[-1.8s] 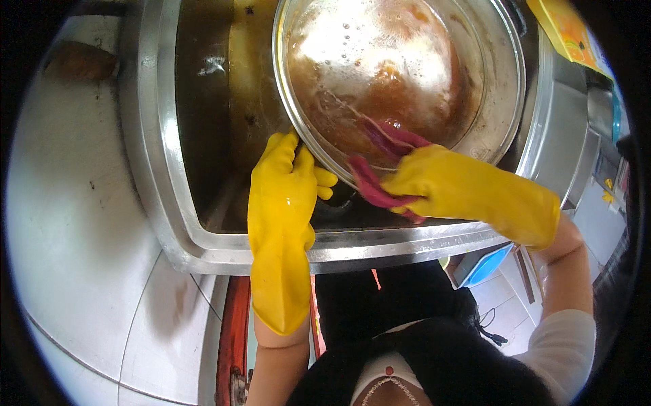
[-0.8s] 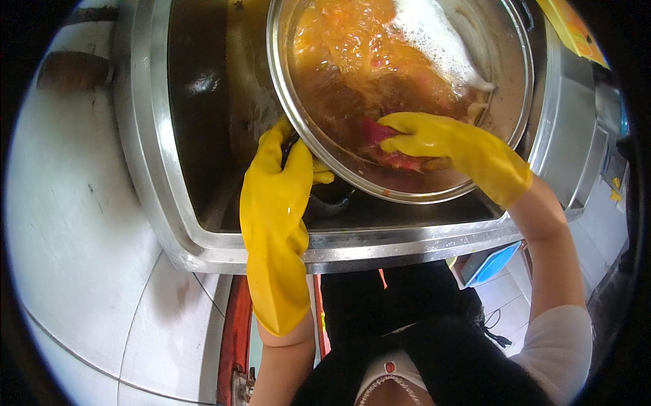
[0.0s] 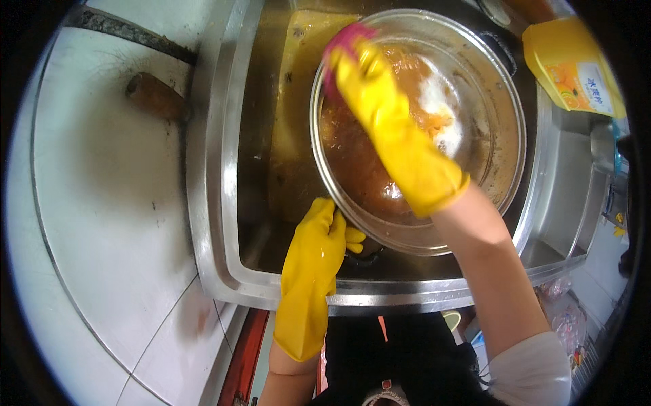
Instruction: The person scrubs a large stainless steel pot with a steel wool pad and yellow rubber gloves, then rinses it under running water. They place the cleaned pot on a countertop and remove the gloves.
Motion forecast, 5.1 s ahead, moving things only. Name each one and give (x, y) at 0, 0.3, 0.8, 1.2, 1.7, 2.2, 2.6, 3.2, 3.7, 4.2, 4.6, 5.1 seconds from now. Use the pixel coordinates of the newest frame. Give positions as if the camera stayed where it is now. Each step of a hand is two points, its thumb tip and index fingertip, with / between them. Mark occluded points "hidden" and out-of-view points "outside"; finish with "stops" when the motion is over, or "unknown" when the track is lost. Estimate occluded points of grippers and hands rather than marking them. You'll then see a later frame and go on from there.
large stainless steel pot: (415, 132) (411, 129) (417, 131) (413, 127) (419, 127) (425, 127) (425, 127) (425, 127) (425, 127) (425, 127) (414, 141) (412, 152)
magenta dishcloth: (344, 53) (375, 204) (343, 155) (373, 51) (380, 150) (352, 183) (415, 190) (307, 227) (235, 277) (237, 270) stops
steel wool pad: hidden hidden hidden hidden hidden hidden hidden outside outside (416, 116) (391, 200) (414, 252)
left hand: (339, 211)/(347, 205) (335, 208)/(341, 210) (343, 217)/(346, 211) (340, 222)/(343, 212) (342, 207)/(316, 164) (357, 196)/(327, 145) (381, 160)/(395, 152) (283, 206)/(267, 201) (248, 282)/(189, 272) (361, 231)/(305, 177) (364, 203)/(344, 194) (343, 193)/(330, 176)
right hand: (333, 62)/(330, 53) (385, 211)/(387, 203) (339, 147)/(331, 131) (388, 34)/(379, 35) (392, 146)/(379, 125) (375, 194)/(374, 139) (393, 163)/(388, 110) (320, 55)/(329, 30) outside (436, 134)/(426, 119) (391, 211)/(402, 193) (418, 259)/(417, 233)

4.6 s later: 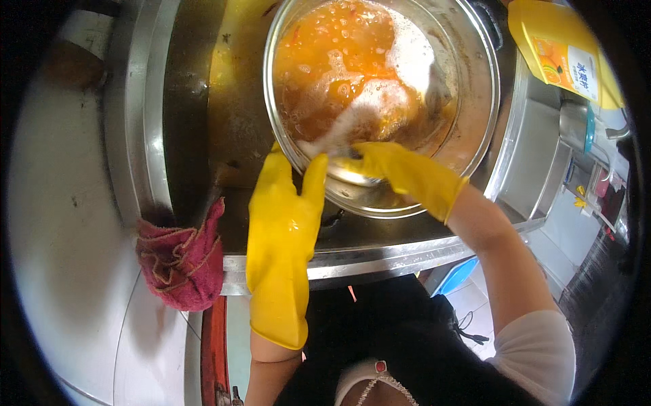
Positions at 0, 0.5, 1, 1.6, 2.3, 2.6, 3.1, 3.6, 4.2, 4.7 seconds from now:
large stainless steel pot: (376, 91) (375, 104) (371, 111) (372, 110) (380, 86) (384, 85) (385, 78) (380, 75) (373, 76) (370, 81)
steel wool pad: (346, 155) (377, 215) (399, 216) (370, 156) (303, 87) outside outside (302, 114) (284, 67) (388, 166)
left hand: (319, 162)/(294, 153) (294, 152)/(277, 133) (287, 151)/(274, 137) (271, 144)/(268, 139) (288, 154)/(303, 155) (293, 159)/(307, 161) (299, 160)/(306, 162) (308, 160)/(294, 149) (323, 167)/(309, 177) (307, 160)/(295, 167)
right hand: (347, 167)/(357, 147) (383, 223)/(379, 193) (397, 231)/(378, 203) (371, 166)/(355, 142) (278, 90)/(286, 78) outside outside (289, 119)/(294, 89) (281, 58)/(269, 42) (407, 163)/(391, 153)

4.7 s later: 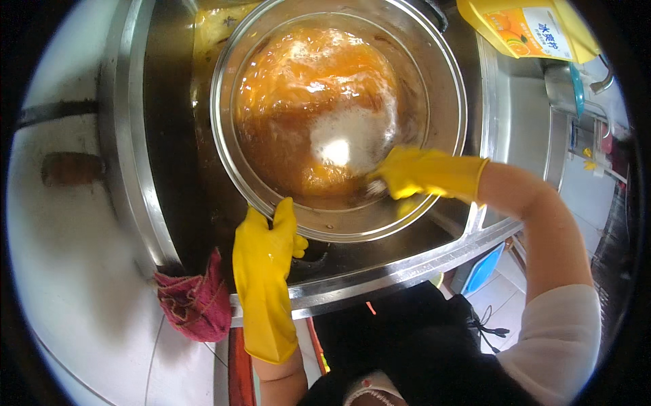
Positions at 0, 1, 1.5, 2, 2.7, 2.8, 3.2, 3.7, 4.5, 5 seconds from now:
large stainless steel pot: (335, 114) (339, 137) (336, 143) (337, 140) (336, 146) (337, 147) (338, 147) (336, 136) (336, 131) (340, 131)
steel wool pad: (378, 185) (407, 74) (345, 213) (384, 236) (342, 214) (370, 231) (434, 218) (366, 197) (419, 80) (415, 108)
left hand: (289, 202)/(284, 208) (283, 198)/(279, 193) (282, 198)/(275, 190) (275, 195)/(270, 184) (275, 196)/(268, 187) (276, 196)/(270, 188) (277, 192)/(270, 185) (271, 193)/(268, 189) (282, 196)/(278, 199) (282, 196)/(278, 191)
right hand: (397, 178)/(382, 170) (427, 112)/(406, 98) (353, 228)/(353, 216) (391, 251)/(367, 219) (339, 230)/(338, 213) (344, 253)/(333, 221) (428, 224)/(396, 200) (375, 194)/(364, 182) (415, 99)/(415, 80) (405, 65)/(390, 55)

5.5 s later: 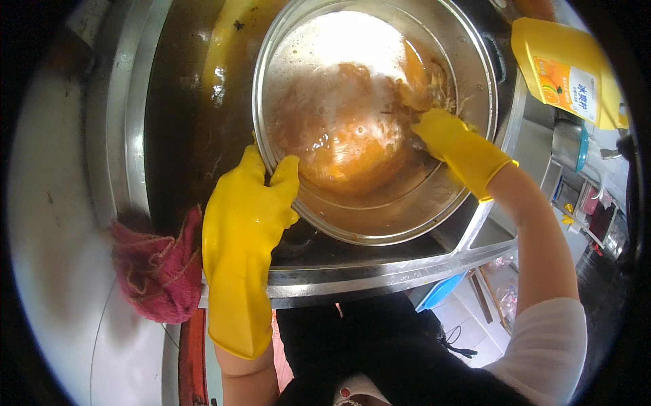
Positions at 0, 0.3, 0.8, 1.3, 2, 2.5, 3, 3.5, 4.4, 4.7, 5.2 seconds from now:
large stainless steel pot: (371, 114) (369, 109) (369, 110) (373, 102) (383, 88) (376, 83) (374, 105) (381, 112) (375, 78) (364, 84) (365, 95)
steel wool pad: (419, 136) (316, 179) (338, 41) (330, 32) (313, 13) (366, 179) (463, 160) (490, 151) (324, 146) (260, 82) (390, 151)
left hand: (293, 160)/(278, 163) (289, 164)/(275, 169) (294, 168)/(277, 173) (285, 166)/(267, 158) (310, 168)/(297, 182) (281, 151)/(260, 131) (300, 207)/(273, 193) (377, 234)/(371, 225) (276, 136)/(255, 117) (290, 179)/(265, 151) (283, 170)/(251, 132)
right hand: (427, 148)/(412, 138) (326, 179)/(320, 169) (356, 39)/(352, 33) (348, 156)/(348, 152) (306, 34)/(316, 3) (368, 197)/(357, 167) (457, 174)/(469, 128) (495, 149)/(503, 126) (331, 161)/(324, 147) (256, 92)/(257, 71) (388, 165)/(391, 156)

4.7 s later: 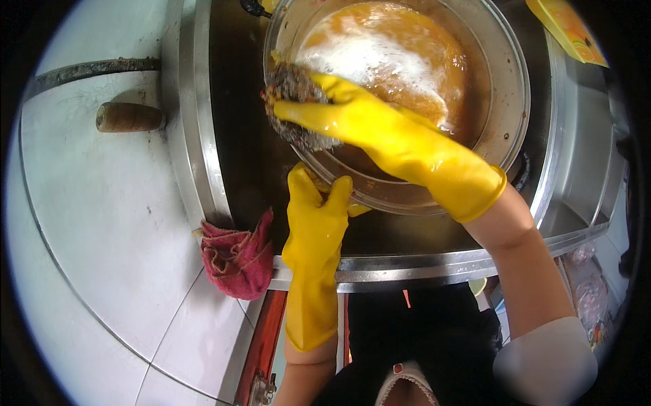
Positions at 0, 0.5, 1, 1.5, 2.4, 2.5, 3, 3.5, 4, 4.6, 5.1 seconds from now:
large stainless steel pot: (395, 85) (395, 97) (400, 110) (404, 113) (402, 115) (402, 116) (399, 118) (393, 126) (396, 122) (395, 121) (401, 113)
steel wool pad: (300, 107) (449, 142) (368, 182) (378, 213) (489, 130) (490, 136) (492, 166) (443, 191) (519, 135) (446, 222) (477, 121)
left hand: (344, 180)/(323, 159) (334, 173)/(307, 145) (335, 174)/(320, 146) (337, 174)/(331, 162) (336, 177)/(337, 175) (337, 177)/(337, 172) (337, 177)/(332, 169) (336, 178)/(333, 166) (336, 178)/(330, 166) (340, 176)/(334, 168) (343, 172)/(340, 169)
right hand: (294, 118)/(299, 96) (448, 156)/(452, 147) (372, 205)/(371, 172) (400, 241)/(388, 200) (496, 154)/(486, 133) (493, 127)/(486, 110) (492, 180)/(480, 155) (460, 185)/(457, 171) (515, 167)/(498, 147) (451, 230)/(438, 212) (473, 148)/(468, 136)

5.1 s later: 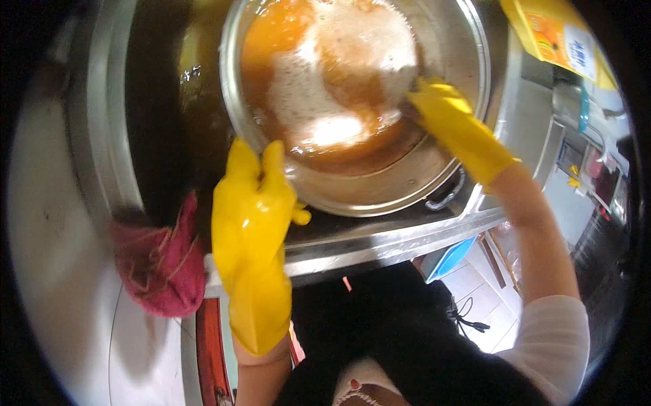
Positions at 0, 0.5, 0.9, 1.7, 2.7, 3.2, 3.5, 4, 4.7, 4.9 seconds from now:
large stainless steel pot: (350, 81) (364, 82) (349, 87) (354, 69) (362, 68) (364, 69) (363, 72) (362, 69) (361, 66) (352, 61)
steel wool pad: (415, 99) (469, 94) (356, 203) (298, 144) outside outside outside (370, 78) outside (284, 147)
left hand: (277, 148)/(271, 146) (282, 149)/(279, 146) (270, 158)/(268, 153) (287, 164)/(268, 140) (292, 166)/(264, 139) (293, 168)/(274, 143) (288, 163)/(272, 141) (290, 165)/(271, 147) (288, 167)/(277, 148) (285, 172)/(274, 155)
right hand: (409, 126)/(403, 114) (467, 114)/(458, 94) (375, 227)/(359, 192) (290, 159)/(282, 130) outside (318, 15)/outside outside (373, 82)/(376, 52) outside (296, 159)/(278, 137)

